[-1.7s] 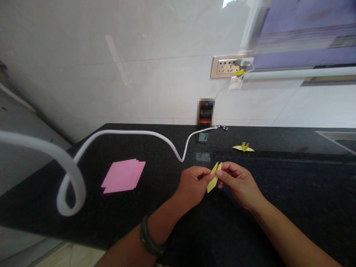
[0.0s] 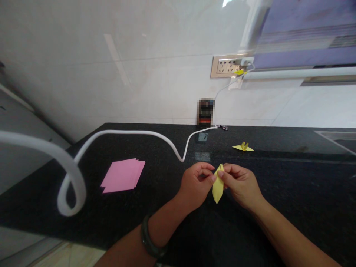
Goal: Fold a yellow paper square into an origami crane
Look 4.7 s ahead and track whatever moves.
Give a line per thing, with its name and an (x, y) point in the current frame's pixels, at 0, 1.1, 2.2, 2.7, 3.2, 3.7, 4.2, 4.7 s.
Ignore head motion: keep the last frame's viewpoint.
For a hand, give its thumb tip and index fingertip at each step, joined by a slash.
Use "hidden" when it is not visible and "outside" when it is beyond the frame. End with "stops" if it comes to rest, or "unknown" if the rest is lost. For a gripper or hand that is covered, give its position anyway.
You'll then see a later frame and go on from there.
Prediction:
yellow folded origami paper: (218, 185) (219, 188) (219, 176) (216, 176) (217, 174) (217, 175) (213, 172) (213, 171)
left hand: (217, 177)/(214, 171) (217, 179)/(220, 183) (211, 170)/(212, 167) (209, 171)/(211, 171) (203, 165)/(210, 168) (206, 165)/(209, 170) (212, 170)/(212, 173) (210, 167)/(212, 171)

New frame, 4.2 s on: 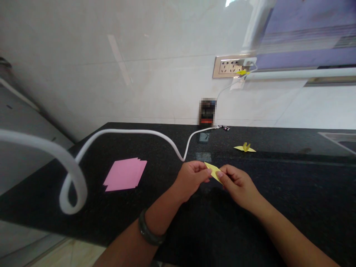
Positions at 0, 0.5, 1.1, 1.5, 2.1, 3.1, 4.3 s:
yellow folded origami paper: (214, 172) (214, 171) (215, 175) (211, 177) (209, 176) (216, 181) (213, 177)
left hand: (213, 171)/(213, 173) (211, 167)/(214, 171) (207, 163)/(214, 171) (211, 169)/(213, 175) (210, 168)/(212, 174) (215, 174)/(218, 181) (215, 172)/(215, 182)
right hand: (218, 174)/(220, 181) (218, 173)/(220, 181) (216, 174)/(215, 180) (215, 175)/(216, 183) (214, 178)/(214, 178) (217, 176)/(218, 182) (220, 169)/(216, 172)

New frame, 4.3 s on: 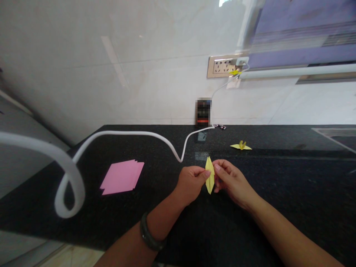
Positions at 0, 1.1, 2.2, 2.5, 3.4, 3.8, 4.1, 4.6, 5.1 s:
yellow folded origami paper: (210, 176) (206, 182) (212, 180) (213, 179) (209, 177) (213, 174) (211, 166) stops
left hand: (211, 171)/(212, 180) (209, 170)/(205, 175) (215, 175)/(216, 179) (214, 175)/(213, 179) (208, 171)/(209, 169) (213, 180)/(212, 173) (211, 174)/(210, 175) (209, 172)/(204, 164) (210, 172)/(210, 168)
right hand: (216, 167)/(212, 171) (210, 178)/(212, 185) (214, 172)/(212, 173) (214, 172)/(216, 178) (214, 178)/(207, 175) (217, 176)/(212, 173) (215, 174)/(213, 176) (212, 173)/(211, 170) (213, 172)/(214, 176)

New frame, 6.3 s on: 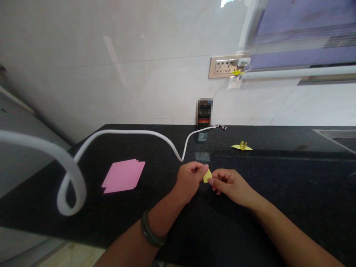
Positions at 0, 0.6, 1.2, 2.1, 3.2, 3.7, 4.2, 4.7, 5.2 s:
yellow folded origami paper: (207, 177) (209, 167) (212, 169) (215, 169) (216, 170) (216, 171) (213, 168) (211, 167) (210, 169)
left hand: (209, 167)/(209, 172) (208, 166)/(211, 176) (211, 170)/(210, 175) (207, 173)/(214, 173) (210, 176)/(216, 173) (208, 176)/(214, 173) (210, 173)/(211, 173) (212, 170)/(212, 171) (209, 169)/(210, 175)
right hand: (209, 182)/(211, 185) (215, 172)/(213, 180) (213, 175)/(215, 178) (217, 173)/(213, 169) (219, 173)/(212, 167) (220, 173)/(216, 169) (215, 173)/(217, 173) (214, 173)/(216, 174) (210, 175)/(212, 177)

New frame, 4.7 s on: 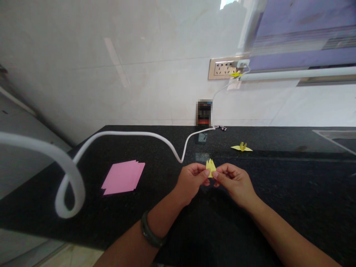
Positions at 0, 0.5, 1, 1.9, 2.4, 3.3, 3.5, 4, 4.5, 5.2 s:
yellow folded origami paper: (211, 168) (210, 170) (209, 175) (209, 176) (209, 170) (210, 171) (212, 171) (207, 175) (207, 178) (212, 178)
left hand: (211, 171)/(211, 173) (209, 170)/(209, 176) (212, 172)/(213, 175) (210, 170)/(208, 178) (210, 170)/(211, 177) (206, 167)/(209, 169) (207, 169)/(211, 169) (206, 168)/(207, 167) (204, 175)/(210, 170) (213, 176)/(214, 175)
right hand: (214, 174)/(216, 175) (210, 177)/(212, 178) (209, 180)/(213, 185) (207, 184)/(211, 193) (211, 180)/(211, 179) (215, 176)/(214, 173) (213, 179)/(211, 174) (216, 180)/(207, 174) (216, 182)/(206, 173) (216, 174)/(214, 177)

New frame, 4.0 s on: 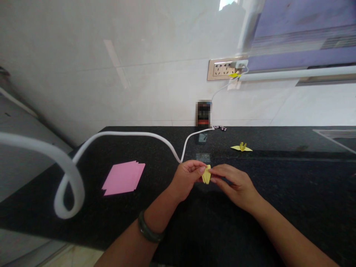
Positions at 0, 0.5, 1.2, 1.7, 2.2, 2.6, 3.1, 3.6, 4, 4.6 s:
yellow folded origami paper: (206, 175) (207, 178) (211, 178) (211, 175) (210, 177) (208, 178) (209, 178) (206, 175) (212, 168) (210, 171)
left hand: (206, 168)/(207, 167) (204, 175)/(210, 170) (213, 176)/(213, 175) (209, 170)/(208, 172) (210, 174)/(207, 175) (208, 173)/(203, 169) (208, 174)/(203, 170) (207, 169)/(201, 164) (211, 173)/(211, 174) (210, 174)/(208, 178)
right hand: (216, 180)/(207, 173) (216, 181)/(206, 173) (216, 174)/(214, 177) (214, 173)/(213, 176) (213, 172)/(214, 177) (212, 172)/(213, 175) (211, 175)/(213, 181) (214, 179)/(207, 173) (215, 170)/(213, 172) (212, 173)/(214, 170)

